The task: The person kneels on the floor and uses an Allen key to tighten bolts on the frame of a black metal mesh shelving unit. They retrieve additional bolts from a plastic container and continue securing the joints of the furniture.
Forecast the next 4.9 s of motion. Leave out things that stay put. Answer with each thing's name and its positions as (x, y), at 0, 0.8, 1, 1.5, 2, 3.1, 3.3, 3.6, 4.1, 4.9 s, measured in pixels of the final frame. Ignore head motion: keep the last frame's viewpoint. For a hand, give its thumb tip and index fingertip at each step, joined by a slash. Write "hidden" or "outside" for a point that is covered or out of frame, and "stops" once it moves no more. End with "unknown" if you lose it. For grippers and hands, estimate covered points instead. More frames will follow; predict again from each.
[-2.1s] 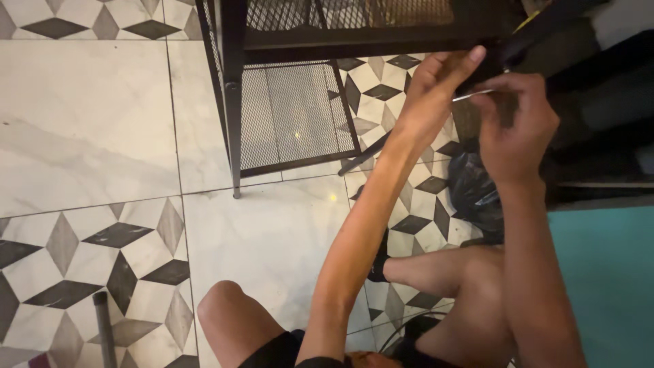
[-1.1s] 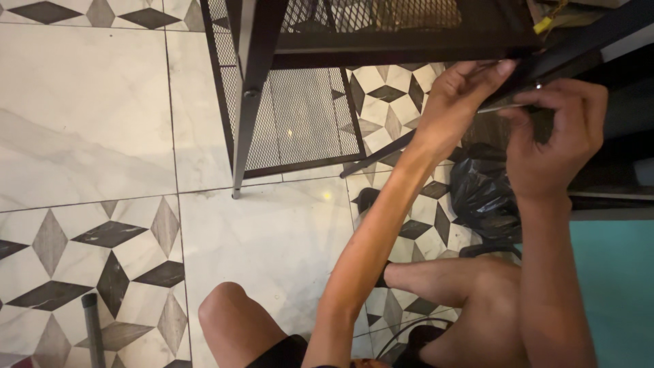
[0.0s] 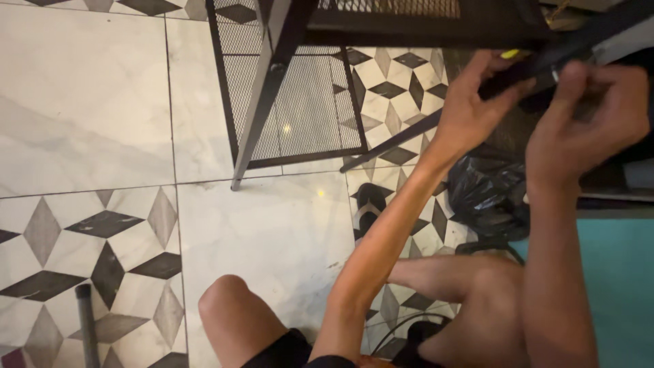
silver Allen key: (557, 77) (575, 82) (564, 82) (529, 101) (526, 99) (562, 85) (573, 90) (558, 82) (550, 91) (536, 106)
left hand: (526, 87)/(514, 60) (521, 86)/(514, 56) (523, 86)/(514, 55) (513, 84)/(512, 52) (508, 90)/(502, 46) (521, 86)/(510, 41) (520, 87)/(509, 41) (514, 86)/(502, 41) (505, 78)/(496, 64) (510, 42)/(503, 58)
right hand: (564, 69)/(572, 88) (558, 89)/(585, 72) (555, 92)/(577, 83) (566, 84)/(529, 96) (557, 82)/(562, 91) (616, 75)/(597, 81) (603, 85)/(616, 74) (544, 93)/(572, 94) (567, 85)/(513, 113) (521, 110)/(549, 103)

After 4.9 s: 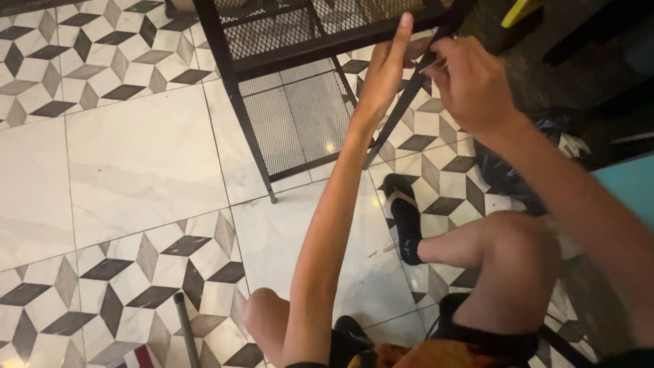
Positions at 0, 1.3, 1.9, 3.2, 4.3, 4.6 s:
silver Allen key: (434, 63) (458, 43) (427, 73) hidden hidden hidden
left hand: (405, 23)/(425, 32) (411, 18)/(426, 30) (407, 21)/(418, 27) (406, 20)/(421, 25) (408, 16)/(421, 23) (407, 20)/(413, 24)
right hand: (427, 70)/(441, 58) (449, 64)/(467, 56) (456, 45)/(430, 81) (468, 12)/(459, 24) (457, 36)/(435, 61) (461, 32)/(425, 69)

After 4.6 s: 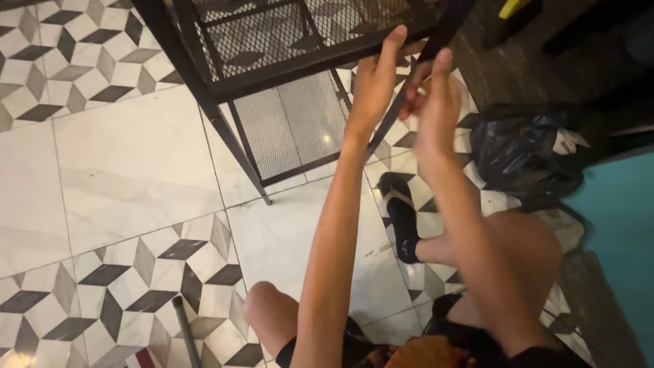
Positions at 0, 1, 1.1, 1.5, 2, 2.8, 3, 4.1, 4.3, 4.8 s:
left hand: (398, 32)/(404, 33) (393, 34)/(406, 29) (394, 34)/(406, 30) (397, 34)/(410, 30) (397, 35)/(413, 36) (393, 29)/(402, 20) (392, 32)/(404, 32) (391, 34)/(405, 26) (396, 34)/(407, 34) (393, 35)/(406, 37)
right hand: (454, 49)/(417, 84) (407, 91)/(431, 83) (425, 60)/(424, 69) (446, 39)/(453, 47) (495, 28)/(463, 24) (445, 52)/(417, 86) (451, 52)/(417, 81) (446, 35)/(446, 52) (442, 26)/(462, 17) (477, 31)/(467, 19)

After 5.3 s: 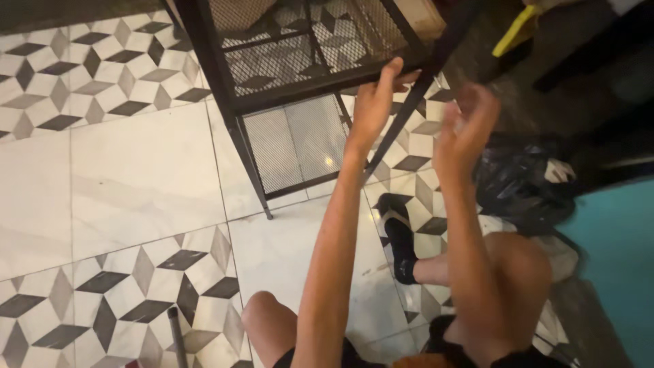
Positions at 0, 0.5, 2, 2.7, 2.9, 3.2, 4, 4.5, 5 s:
silver Allen key: (456, 106) (438, 75) (446, 79) (439, 80) (440, 75) (436, 78) (437, 78) (446, 85) (443, 82)
left hand: (397, 61)/(410, 64) (390, 63)/(401, 61) (395, 62)/(409, 63) (396, 62)/(407, 63) (395, 59)/(407, 59) (395, 60)/(407, 60) (392, 60)/(402, 58) (392, 59)/(401, 57) (389, 60)/(398, 53)
right hand: (455, 110)/(465, 101) (443, 77)/(420, 90) (443, 90)/(446, 104) (435, 88)/(444, 102) (442, 79)/(432, 101) (440, 80)/(440, 108) (445, 79)/(439, 117) (453, 87)/(447, 103) (445, 91)/(457, 105)

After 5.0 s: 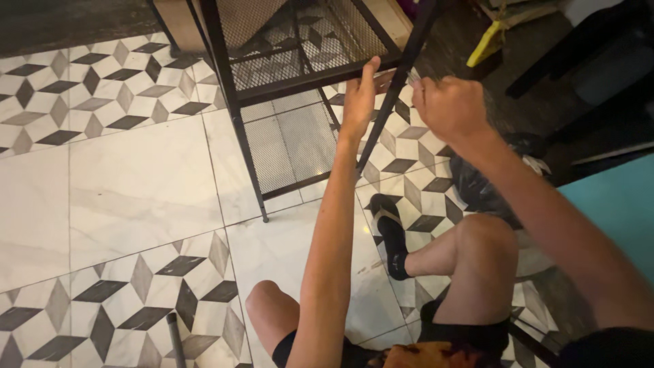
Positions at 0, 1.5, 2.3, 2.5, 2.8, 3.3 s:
silver Allen key: (414, 77) (412, 79) (412, 80) (412, 79) (415, 79) (404, 86)
right hand: (416, 84)/(427, 96) (416, 88)/(432, 102) (423, 83)/(408, 114) (424, 83)/(412, 114) (425, 82)/(411, 114) (423, 87)/(414, 103)

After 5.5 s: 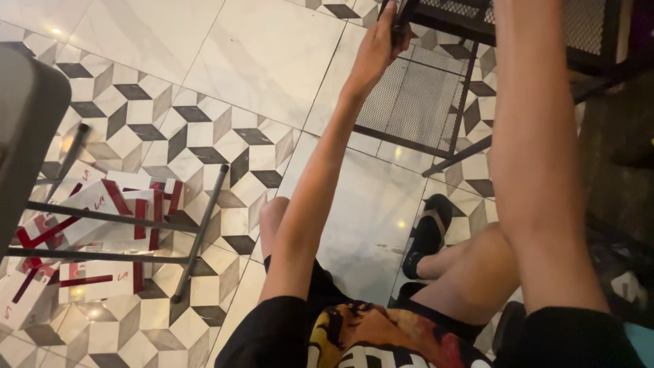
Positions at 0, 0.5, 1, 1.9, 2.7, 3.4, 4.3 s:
silver Allen key: hidden hidden hidden (239, 97) outside outside outside
left hand: (390, 3)/(402, 46) (386, 12)/(397, 40) (389, 19)/(401, 39) (242, 112)/(271, 122) outside outside outside

